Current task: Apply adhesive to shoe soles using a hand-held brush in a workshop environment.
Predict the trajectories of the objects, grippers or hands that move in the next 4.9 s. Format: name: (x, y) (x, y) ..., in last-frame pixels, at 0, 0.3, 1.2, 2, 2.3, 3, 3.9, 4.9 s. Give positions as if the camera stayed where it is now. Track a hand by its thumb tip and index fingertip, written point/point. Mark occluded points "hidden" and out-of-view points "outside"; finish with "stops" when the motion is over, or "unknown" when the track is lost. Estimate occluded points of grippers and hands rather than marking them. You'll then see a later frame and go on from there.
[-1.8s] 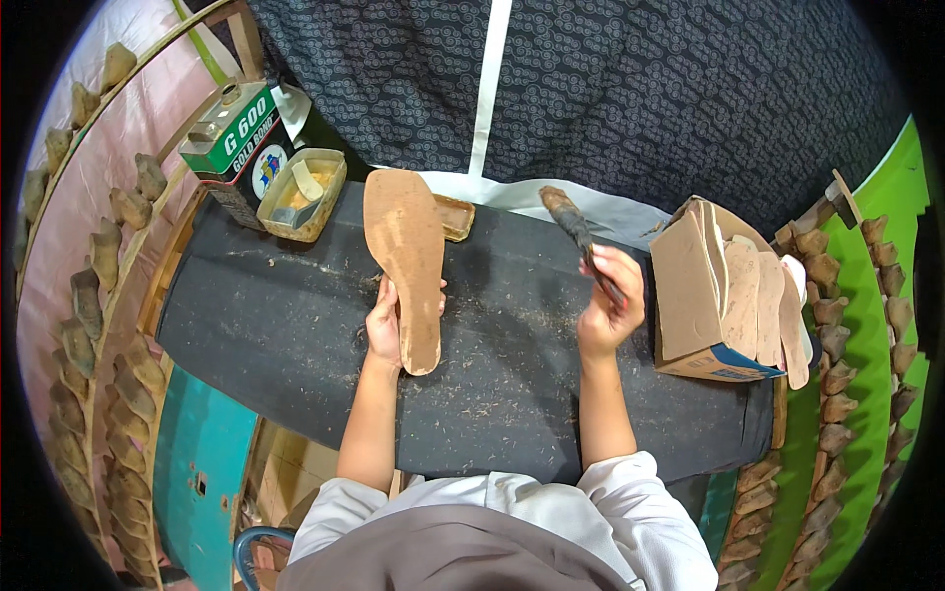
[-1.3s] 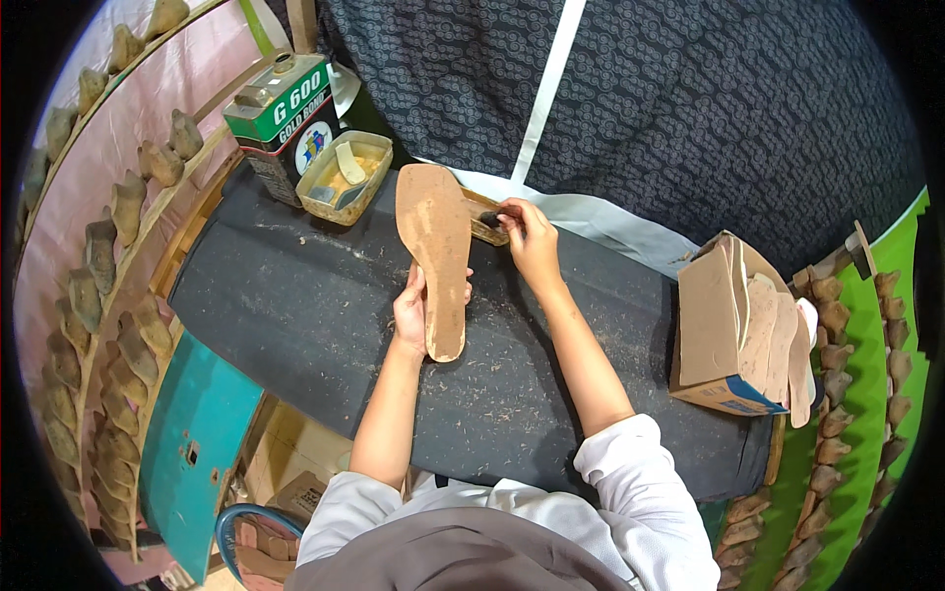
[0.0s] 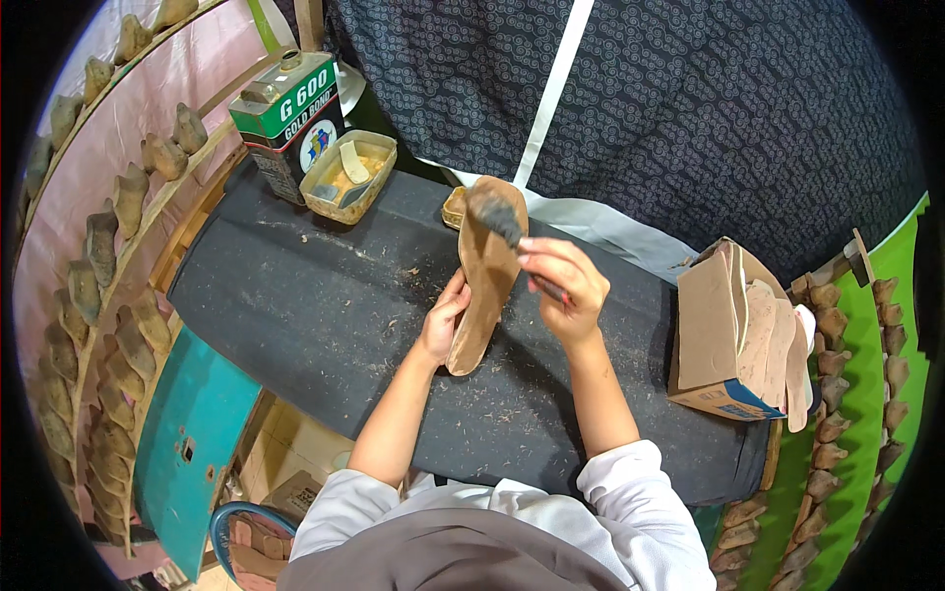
brown square-toed shoe sole: (486, 276) (487, 277) (487, 273) (488, 279) (488, 278) (479, 273) (461, 271) (428, 265)
dark glue brush with red handle: (520, 245) (515, 266) (517, 312) (537, 296) (525, 317) (502, 323) (487, 366) (488, 392)
left hand: (467, 286)/(477, 259) (465, 287)/(476, 259) (465, 287)/(476, 262) (470, 288)/(489, 268) (466, 287)/(484, 266) (459, 289)/(482, 267) (438, 278)/(459, 255) (406, 273)/(424, 247)
right hand: (526, 280)/(524, 263) (518, 305)/(516, 290) (537, 327)/(524, 315) (554, 317)/(541, 307) (540, 344)/(529, 330) (518, 359)/(509, 348) (499, 396)/(490, 384) (511, 407)/(495, 403)

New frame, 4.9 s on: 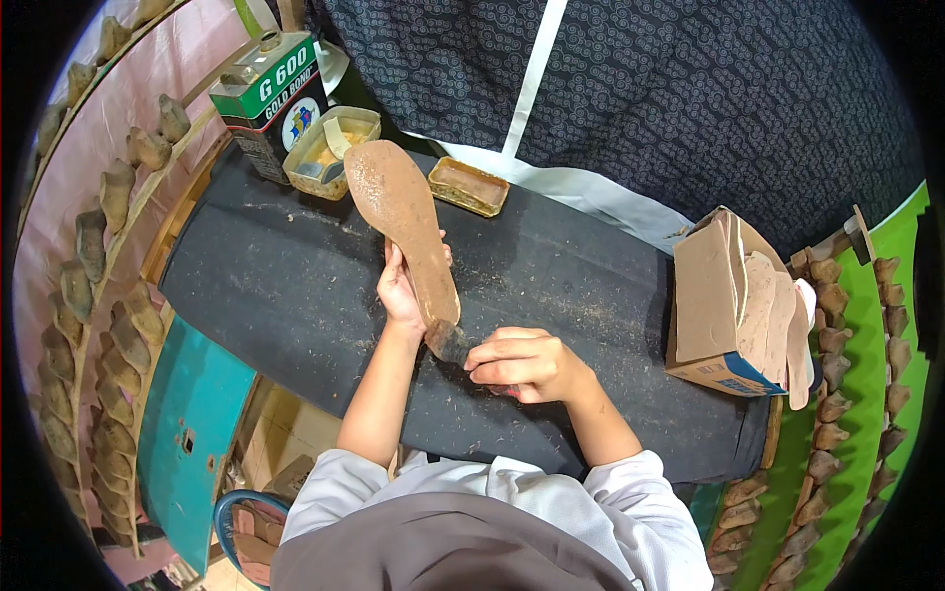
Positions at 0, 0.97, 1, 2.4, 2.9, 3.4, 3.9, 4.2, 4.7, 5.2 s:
brown square-toed shoe sole: (412, 236) (403, 235) (403, 236) (397, 234) (405, 239) (424, 242) (420, 268) (385, 400) (348, 581) outside
dark glue brush with red handle: (471, 363) (494, 350) (492, 351) (525, 251) (489, 196) (499, 206) (486, 193) stops
left hand: (390, 246)/(407, 219) (375, 244)/(406, 218) (375, 244)/(406, 218) (373, 245)/(394, 218) (382, 250)/(398, 224) (402, 256)/(421, 230) (392, 288)/(400, 254) (382, 440)/(353, 390) outside outside
right hand: (500, 380)/(481, 376) (523, 374)/(503, 365) (521, 371)/(504, 361) (529, 277)/(528, 259) (509, 215)/(497, 198) (517, 233)/(522, 201) (454, 387)/(492, 311) (456, 467)/(464, 412) (429, 586)/(391, 561) outside

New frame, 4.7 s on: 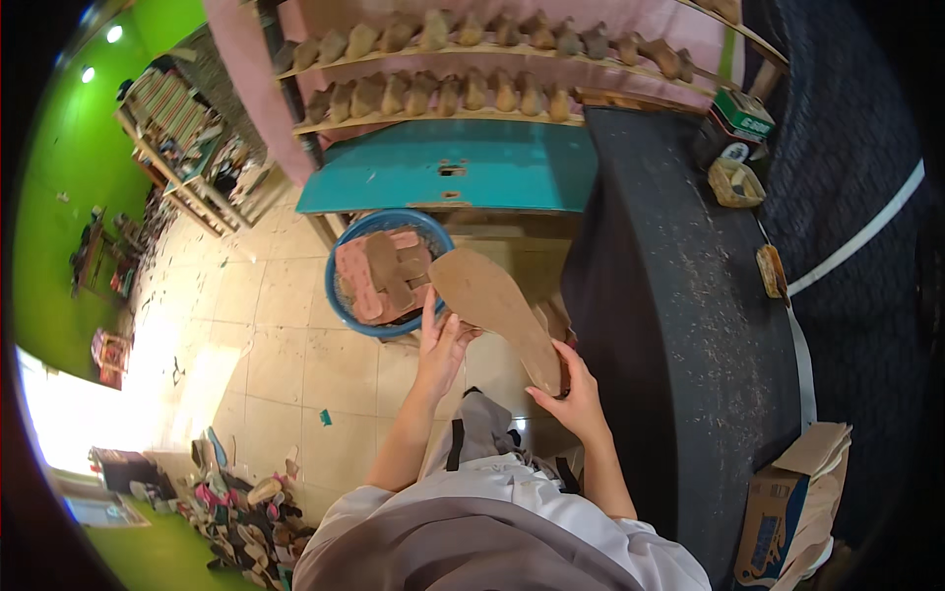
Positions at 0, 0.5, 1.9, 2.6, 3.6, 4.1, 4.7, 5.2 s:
brown square-toed shoe sole: (505, 315) (386, 304) (424, 267) (422, 261) (422, 261) hidden hidden hidden
left hand: (455, 316)/(435, 285) (359, 313)/(344, 291) (409, 264)/(402, 237) (383, 268)/(375, 252) (500, 356)/(500, 352) (645, 502)/(647, 499) (736, 506)/(740, 505) (736, 497)/(741, 496)
right hand: (531, 393)/(558, 343) (422, 360)/(432, 316) (420, 302)/(433, 276) (438, 294)/(455, 280) (549, 489)/(554, 493) (633, 589)/outside (768, 582)/outside (774, 588)/outside

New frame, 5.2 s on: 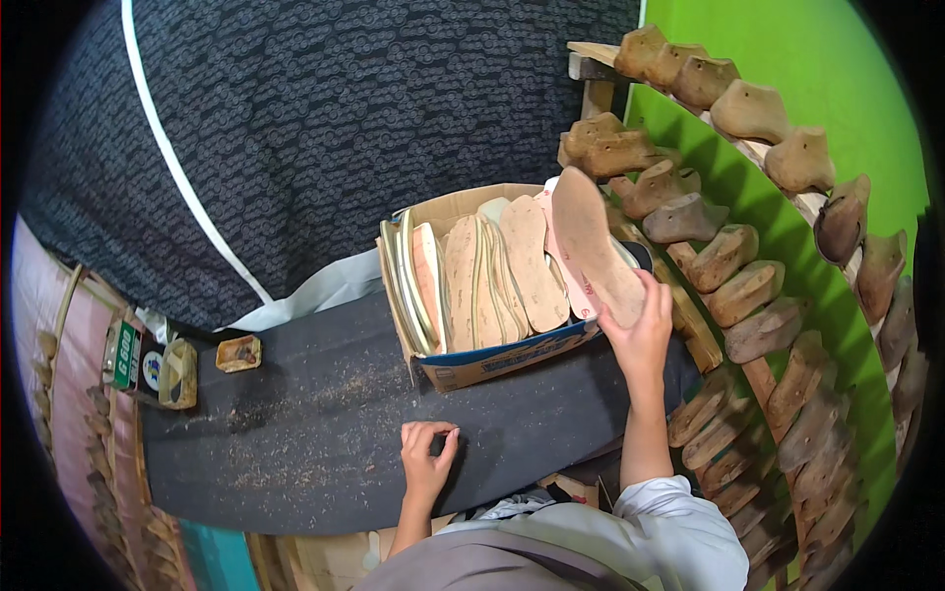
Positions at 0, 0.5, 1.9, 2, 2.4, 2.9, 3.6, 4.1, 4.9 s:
dark glue brush with red handle: (245, 353) (245, 353) (251, 355) (245, 356) (232, 359) (212, 401) (200, 412) (201, 424) (207, 409)
tan pointed-toe shoe sole: (594, 251) (401, 396) (241, 427) stops
left hand: (454, 433)/(450, 432) (416, 457)/(393, 435) (221, 426)/(238, 407) (225, 423)/(244, 405) (227, 420)/(249, 402) (222, 425)/(239, 407) stops
right hand: (605, 308)/(635, 273) (465, 448)/(476, 400) (262, 362)/(258, 349) (257, 359)/(250, 349) (252, 369)/(238, 358) (233, 428)/(216, 413) (220, 430)/(207, 419) (224, 442)/(209, 432) (231, 434)/(216, 422)

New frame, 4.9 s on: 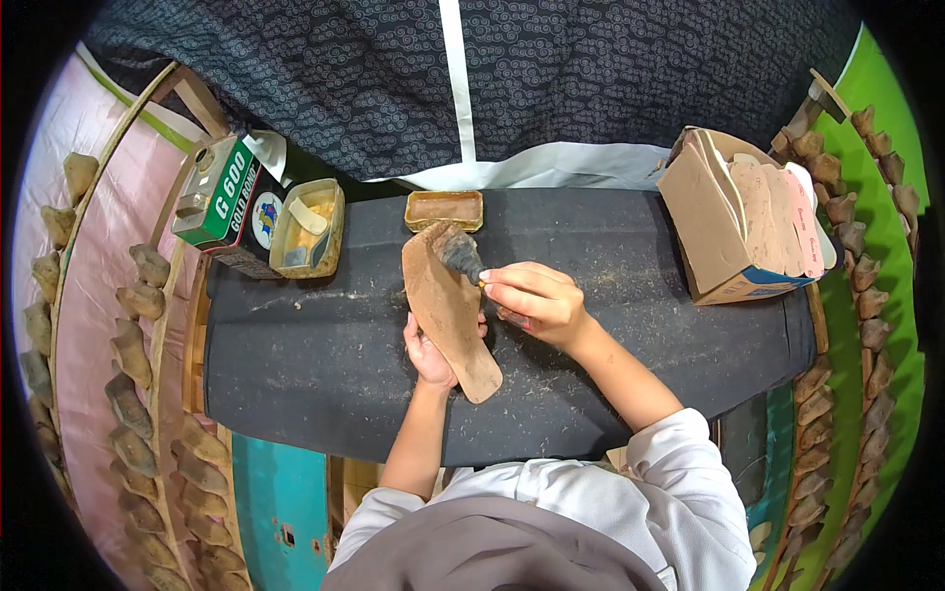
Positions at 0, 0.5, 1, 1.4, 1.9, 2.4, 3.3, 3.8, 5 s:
dark glue brush with red handle: (481, 279) (437, 341) (466, 268) (472, 270) (449, 332) (480, 210) (456, 265) (452, 323) (496, 308)
tan pointed-toe shoe sole: (449, 313) (444, 312) (442, 312) (437, 314) (435, 313) (425, 306) (427, 298) (439, 301) (428, 300)
left hand: (403, 314)/(444, 287) (399, 324)/(433, 294) (402, 321)/(445, 288) (396, 318)/(440, 286) (387, 320)/(422, 287) (387, 312)/(420, 283) (391, 311)/(436, 286) (396, 312)/(435, 286) (383, 311)/(425, 282)
right hand: (495, 321)/(489, 302) (470, 356)/(465, 349) (480, 308)/(471, 288) (490, 301)/(478, 283) (486, 343)/(463, 334) (491, 219)/(479, 205) (469, 293)/(464, 279) (474, 338)/(466, 332) (513, 323)/(503, 307)

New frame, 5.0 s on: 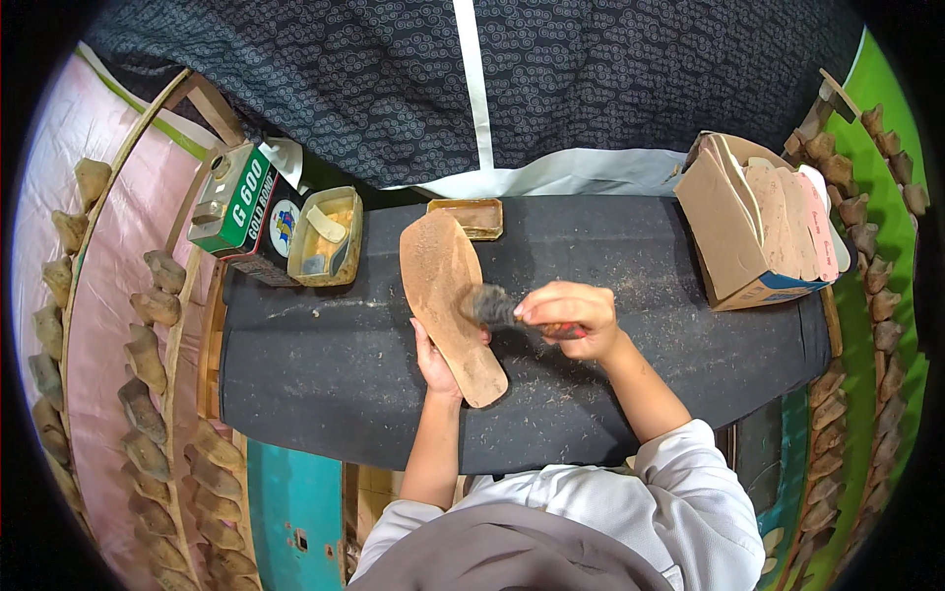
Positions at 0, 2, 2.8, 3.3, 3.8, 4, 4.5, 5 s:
dark glue brush with red handle: (520, 318) (504, 295) (493, 307) (496, 288) (512, 309) (505, 333) (481, 349) (497, 335)
left hand: (404, 319)/(445, 291) (413, 323)/(449, 297) (415, 323)/(448, 296) (419, 321)/(454, 297) stops
right hand: (536, 332)/(527, 317) (534, 310)/(509, 293) (517, 322)/(499, 310) (510, 314)/(503, 299) (532, 330)/(519, 320) (530, 347)/(514, 336) (506, 361)/(492, 357) (535, 345)/(507, 338)

